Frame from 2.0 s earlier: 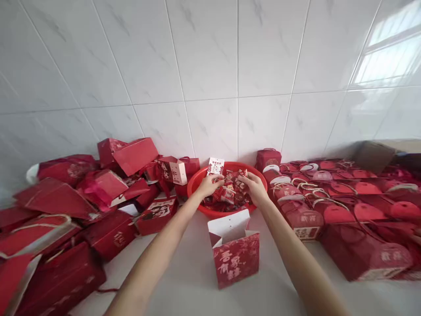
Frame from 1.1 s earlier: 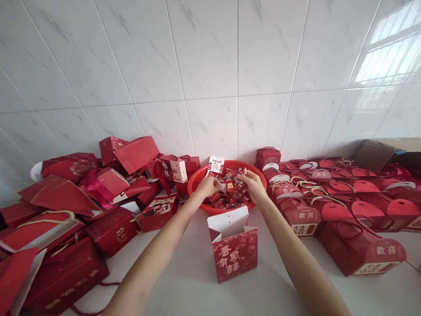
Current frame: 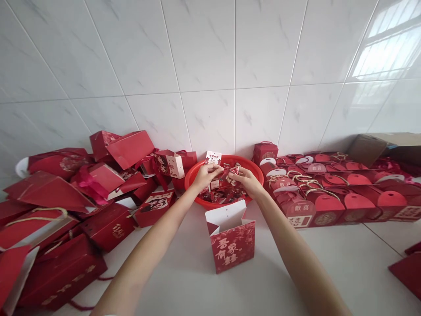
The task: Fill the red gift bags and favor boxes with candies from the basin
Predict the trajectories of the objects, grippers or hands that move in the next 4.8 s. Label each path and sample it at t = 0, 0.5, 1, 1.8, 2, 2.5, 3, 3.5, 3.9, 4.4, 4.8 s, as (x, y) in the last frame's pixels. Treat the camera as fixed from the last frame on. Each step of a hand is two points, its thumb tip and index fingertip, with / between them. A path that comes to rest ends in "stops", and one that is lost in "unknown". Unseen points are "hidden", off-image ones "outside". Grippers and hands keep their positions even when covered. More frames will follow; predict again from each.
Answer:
red floral gift bag: (232, 242) (232, 242) (232, 242) (232, 242) (232, 242) (232, 242) (232, 242) (233, 244) (233, 236) (228, 228) (228, 229)
handful of red wrapped candies: (235, 173) (242, 170) (242, 169) (242, 169) (242, 169) (241, 169) (239, 166) (246, 160) (243, 179) (230, 197) (227, 190)
left hand: (222, 167)/(223, 170) (222, 205)/(224, 203) (230, 206)/(225, 197) (234, 184)/(230, 182) (232, 182)/(228, 179) (231, 174)/(228, 167) unknown
right hand: (229, 173)/(232, 174) (243, 162)/(245, 165) (243, 161)/(245, 165) (244, 161)/(246, 164) (245, 162)/(248, 166) (243, 164)/(246, 164) (244, 160)/(246, 160) (253, 160)/(247, 149) (244, 178)/(237, 172) (235, 197)/(226, 191) (221, 198)/(227, 190)

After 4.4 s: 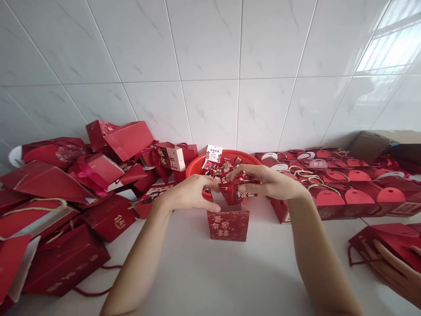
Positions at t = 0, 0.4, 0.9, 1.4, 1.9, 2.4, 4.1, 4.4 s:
red floral gift bag: (229, 220) (229, 221) (229, 221) (230, 220) (232, 214) (233, 194) (231, 188) (252, 165)
left hand: (220, 211)/(223, 195) (221, 210)/(220, 199) (220, 211)/(222, 195) (221, 210)/(221, 195) (223, 200)/(224, 200) (219, 168)/(219, 156) (218, 163)/(210, 176) (219, 164)/(225, 172)
right hand: (239, 190)/(230, 184) (223, 191)/(230, 183) (227, 185)/(227, 181) (232, 184)/(231, 183) (242, 204)/(233, 182) (242, 170)/(240, 163) (244, 162)/(243, 169) (275, 145)/(274, 152)

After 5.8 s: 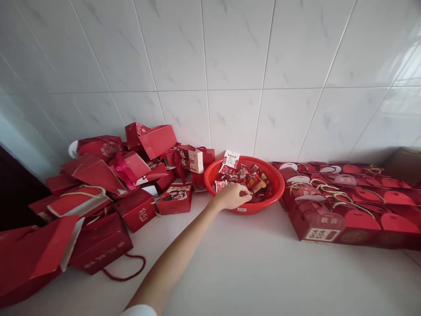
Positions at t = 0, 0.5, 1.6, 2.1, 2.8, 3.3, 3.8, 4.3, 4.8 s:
cartoon couple favor box: (191, 159) (191, 159) (187, 160) (202, 201) (203, 209) (200, 221) (196, 221) (222, 276) (223, 258)
left hand: (251, 196)/(251, 198) (250, 193)/(253, 193) (185, 155)/(183, 149) (191, 155)/(188, 148) (230, 220)/(220, 232) (196, 227)/(215, 197) (184, 227)/(195, 227) (231, 219)/(236, 226) (244, 242)/(249, 243)

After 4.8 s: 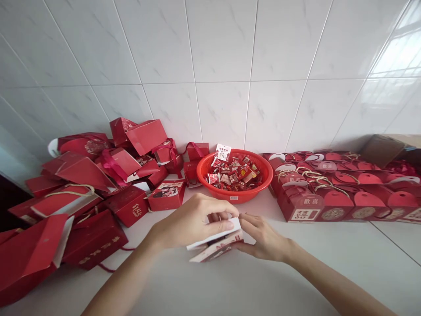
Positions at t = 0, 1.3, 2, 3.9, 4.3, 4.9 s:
cartoon couple favor box: (216, 243) (225, 216) stops
left hand: (233, 225)/(238, 226) (220, 193)/(226, 202) (226, 180)/(233, 177) (229, 175)/(238, 174) (223, 170)/(236, 167) (240, 194)/(253, 189)
right hand: (232, 245)/(233, 235) (233, 201)/(237, 204) (242, 172)/(244, 173) (249, 165)/(248, 166) stops

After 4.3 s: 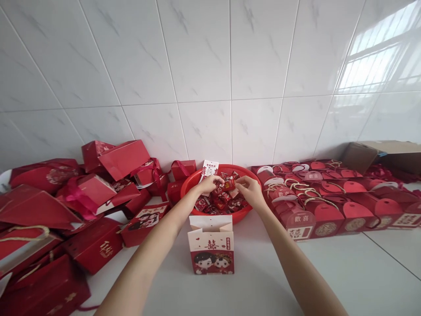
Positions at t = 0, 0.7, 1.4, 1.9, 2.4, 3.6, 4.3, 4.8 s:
handful of red and orange wrapped candies: (231, 186) (230, 185) (234, 187) (234, 188) (234, 185) (233, 189) (237, 184) (243, 184)
left hand: (212, 188)/(225, 184) (231, 214)/(244, 207) (227, 189)/(233, 189) (227, 189)/(235, 188) (230, 212)/(242, 206) (221, 198)/(232, 183) (237, 180)/(245, 179) (234, 182)/(231, 183)
right hand: (237, 184)/(236, 184) (237, 182)/(237, 182) (239, 183)/(237, 182) (238, 184)/(237, 182) (239, 182)/(239, 179) (239, 184)/(238, 184) (239, 175)/(238, 174) (242, 177)/(246, 170)

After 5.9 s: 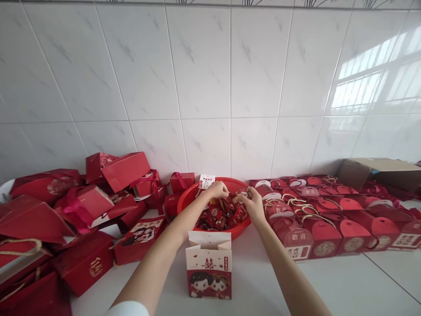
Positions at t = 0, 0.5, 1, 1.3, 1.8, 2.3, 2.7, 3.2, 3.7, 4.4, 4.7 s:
cartoon couple favor box: (209, 268) (209, 268) (213, 275) (215, 280) (222, 297) (223, 269) (227, 275) (226, 271) (228, 271) (225, 267) (225, 267)
handful of red and orange wrapped candies: (240, 200) (236, 196) (232, 210) (238, 234) (229, 267) (231, 231) (244, 194) hidden hidden hidden hidden
left hand: (224, 195)/(227, 199) (226, 196)/(233, 192) unknown
right hand: (238, 193)/(242, 191) (227, 191)/(234, 189) (225, 222)/(224, 209) (232, 260)/(226, 239) (224, 292)/(218, 279) (220, 243)/(220, 240) (238, 194)/(238, 194) (230, 215)/(230, 215) (225, 212)/(227, 213) (231, 195)/(229, 201) (239, 189)/(235, 192)

